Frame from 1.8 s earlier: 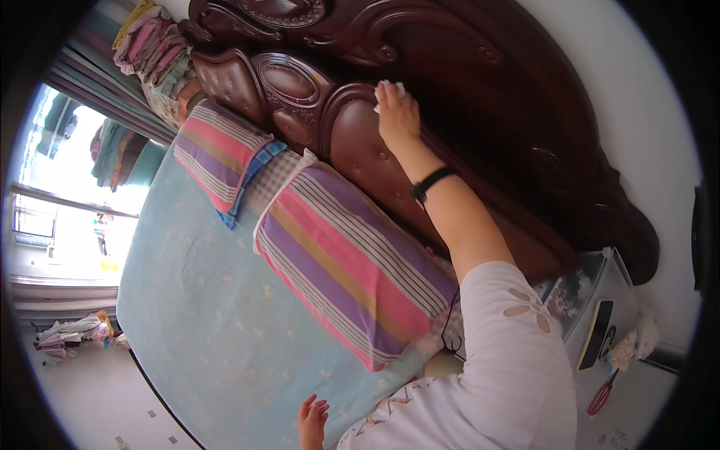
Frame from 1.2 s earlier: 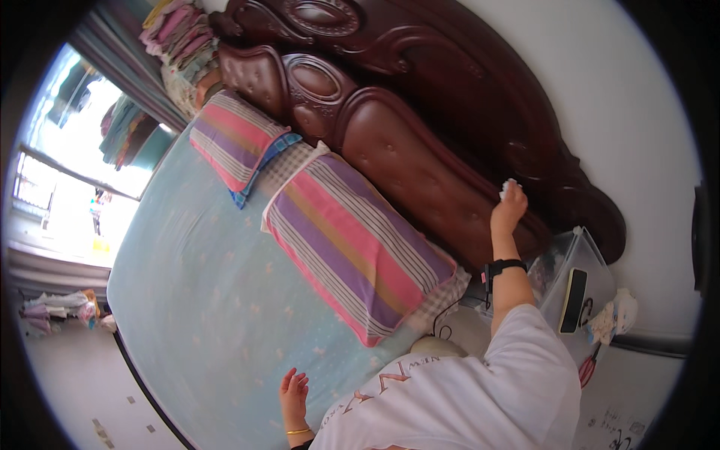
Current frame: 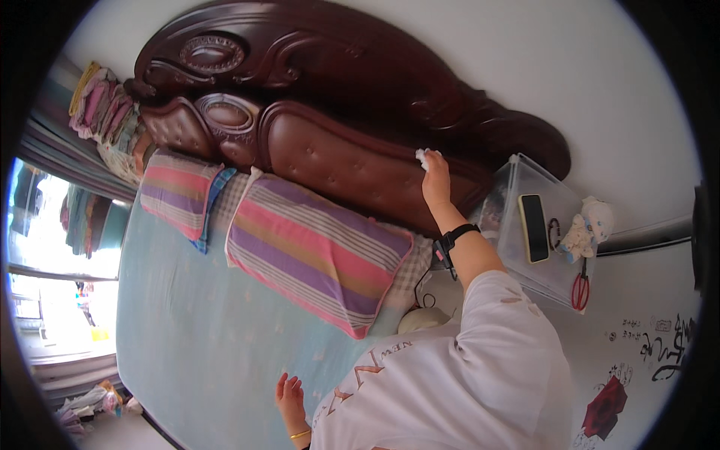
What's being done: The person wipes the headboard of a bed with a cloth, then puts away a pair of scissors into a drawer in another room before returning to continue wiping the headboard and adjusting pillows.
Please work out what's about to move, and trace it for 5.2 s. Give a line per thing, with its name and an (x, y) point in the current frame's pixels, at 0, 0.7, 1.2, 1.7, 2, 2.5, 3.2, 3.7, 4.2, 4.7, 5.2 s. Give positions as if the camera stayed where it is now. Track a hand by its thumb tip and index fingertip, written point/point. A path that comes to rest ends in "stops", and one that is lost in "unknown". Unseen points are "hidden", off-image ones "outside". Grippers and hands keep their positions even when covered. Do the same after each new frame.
white wiping cloth: (422, 157) (564, 151) (507, 110) (454, 73) (423, 60) (367, 21) (538, 245) (543, 249) hidden hidden hidden
red-handled scissors: (581, 286) (581, 286) (581, 286) (581, 286) (581, 286) (581, 286) (581, 286) (577, 274) (559, 367) outside outside
left hand: (286, 381)/(286, 374) (285, 357)/(286, 350) (290, 362)/(289, 355) (291, 380)/(290, 373) (297, 391)/(295, 384) (287, 375)/(285, 368) (326, 365)/(327, 354) (349, 413)/(346, 405) outside/(383, 445) outside outside
right hand: (430, 166)/(425, 153) (563, 152)/(566, 151) (490, 112)/(493, 103) (454, 81)/(461, 72) (418, 65)/(429, 52) (361, 22)/(365, 14) (558, 246)/(561, 240) (572, 276)/(578, 262) (534, 354)/(552, 332) outside outside

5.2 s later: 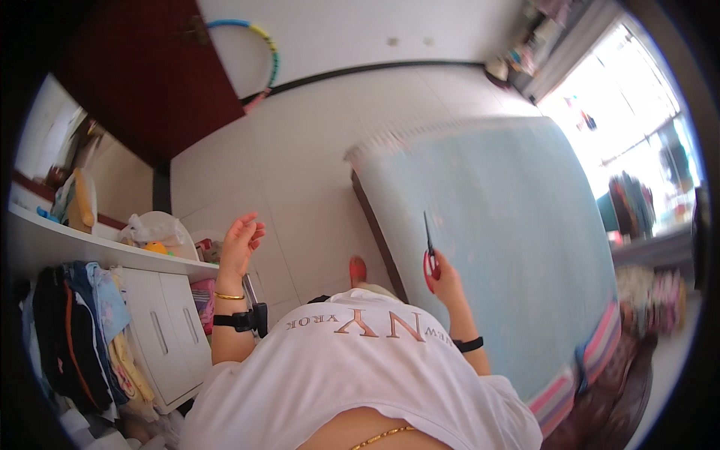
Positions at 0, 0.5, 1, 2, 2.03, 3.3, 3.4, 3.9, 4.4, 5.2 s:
red-handled scissors: (430, 254) (314, 121) (291, 67) (119, 137) (117, 137) (122, 111) (121, 108) (102, 102) (113, 90) (129, 66)
left hand: (253, 222)/(257, 214) (209, 143)/(212, 141) (151, 122)/(153, 121) (83, 174)/(84, 176) (81, 174)/(82, 176) (62, 158)/(63, 158) (66, 145)/(68, 145) (72, 123)/(74, 124) (81, 102)/(83, 101) (100, 78)/(101, 78)
right hand: (430, 277)/(436, 251) (322, 133)/(317, 118) (292, 74)/(289, 65) (122, 132)/(119, 133) (120, 132)/(117, 133) (117, 114)/(120, 113) (117, 112)/(120, 110) (99, 102)/(101, 101) (109, 92)/(112, 89) (127, 65)/(127, 66)

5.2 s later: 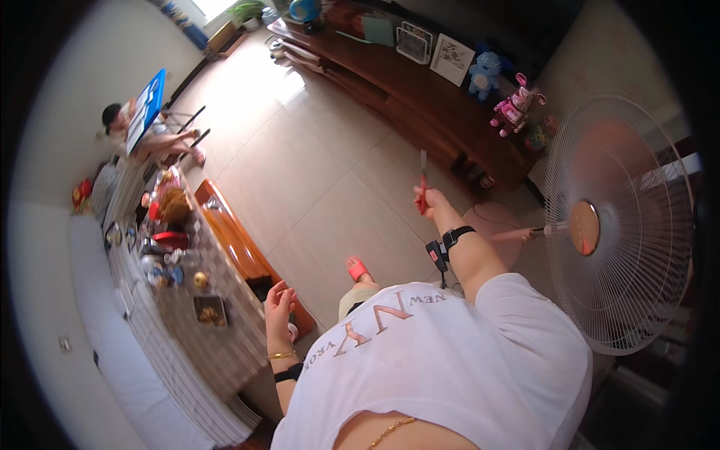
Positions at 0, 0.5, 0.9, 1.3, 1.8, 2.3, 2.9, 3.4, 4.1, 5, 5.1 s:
red-handled scissors: (423, 187) (438, 180) (424, 164) (423, 160) (411, 190) (396, 142) (402, 136) hidden hidden hidden hidden
upper wooden cabinet drawer: (456, 161) (456, 161) (456, 161) (417, 136) (411, 134) (411, 134) (411, 136) (420, 109) (417, 100) hidden hidden
left hand: (288, 290)/(286, 281) (307, 173)/(308, 172) (331, 143)/(334, 143) (326, 142)/(330, 142) (336, 136)/(339, 137) (332, 134)/(336, 134) (330, 135)/(334, 136) (335, 137)/(338, 138) (319, 93)/(329, 91) (341, 67)/(349, 68) (346, 71)/(353, 71)
right hand: (415, 186)/(416, 188) (434, 161)/(431, 165) (427, 151)/(424, 157) (427, 149)/(427, 152) (412, 177)/(408, 179) (408, 133)/(409, 141) (413, 161)/(412, 166) (425, 145)/(429, 147) (429, 225)/(437, 229) (383, 258)/(392, 262) (383, 266)/(392, 270)

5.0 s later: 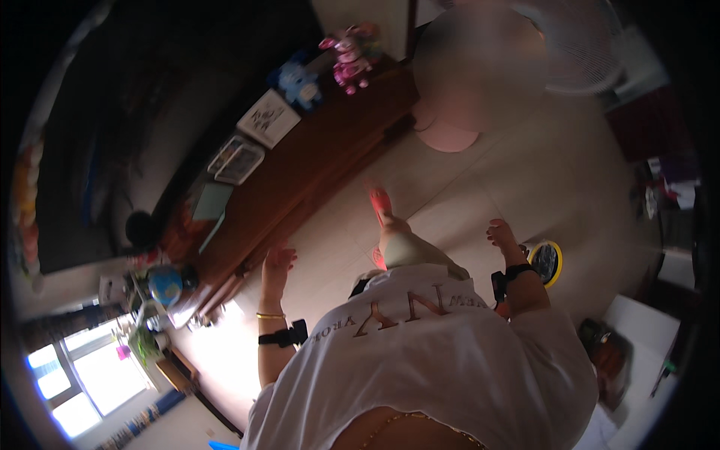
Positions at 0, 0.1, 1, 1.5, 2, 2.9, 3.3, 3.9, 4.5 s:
left hand: (289, 255)/(288, 245) (295, 249)/(294, 241) (576, 158)/(574, 152) (598, 110)/(595, 107) (560, 58)/(556, 57) outside outside outside outside
right hand: (488, 229)/(489, 221) (494, 231)/(495, 222) (595, 230)/(597, 225) (638, 203)/(639, 202) (644, 153)/(646, 152) (607, 33)/(607, 33) outside outside outside

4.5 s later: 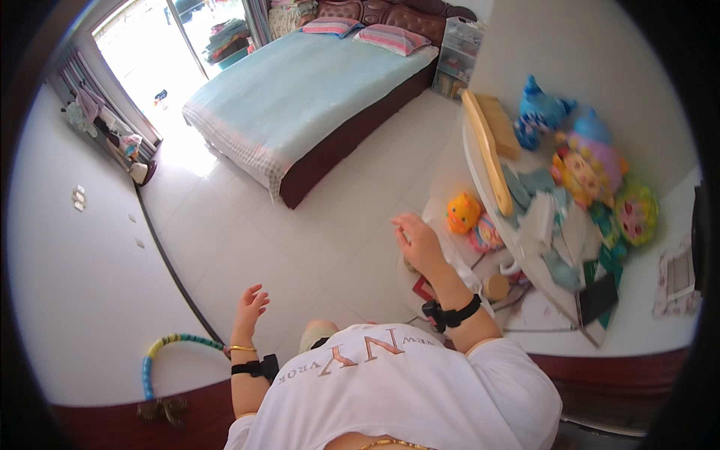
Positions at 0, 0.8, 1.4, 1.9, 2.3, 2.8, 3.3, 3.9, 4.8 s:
white wiping cloth: hidden hidden hidden (471, 23) (471, 23) (479, 34) (423, 8) (406, 5) (382, 5)
left hand: (263, 293)/(263, 286) (301, 129)/(304, 128) (339, 90)/(338, 93) (392, 47)/(393, 48) (393, 42)/(391, 44) (388, 35)/(386, 37) (399, 31)/(397, 32) (400, 43)/(383, 45) (397, 56)/(381, 56)
right hand: (404, 228)/(401, 220) (414, 127)/(417, 122) (444, 72)/(445, 69) (474, 54)/(475, 53) (471, 36)/(474, 33) (480, 38)/(481, 36) (421, 11)/(421, 11) (409, 8)/(408, 5) (386, 6)/(383, 4)

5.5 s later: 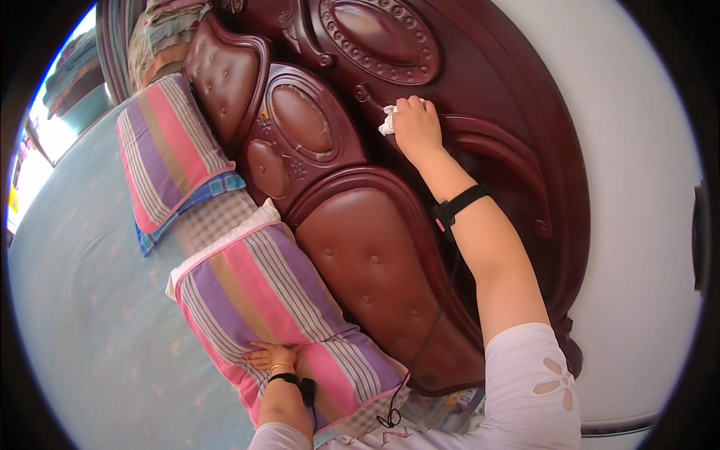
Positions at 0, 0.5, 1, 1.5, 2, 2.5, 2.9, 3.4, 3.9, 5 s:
white wiping cloth: (389, 120) (504, 134) (523, 60) (575, 234) (558, 291) (585, 344) (573, 342) (556, 316) (524, 339) hidden
large brown padded headboard cushion: (382, 281) (382, 281) (382, 281) (382, 281) (382, 281) (382, 281) (382, 281) (382, 281) (382, 281) (364, 296)
left hand: (300, 346)/(248, 344) (299, 342)/(252, 341) (299, 343)/(246, 338) (295, 342)/(244, 333) (258, 400)/(240, 381) (229, 442)/(212, 425) (237, 445)/(217, 426) (317, 447)/(307, 417) (435, 365)/(448, 331) (443, 347)/(456, 324)
right hand: (401, 118)/(402, 117) (511, 140)/(508, 126) (546, 81)/(539, 56) (575, 251)/(583, 230) (555, 297)/(558, 287) (576, 347)/(581, 337) (565, 343)/(573, 333) (549, 316)/(553, 310) (516, 336)/(519, 330) (466, 344)/(467, 344)

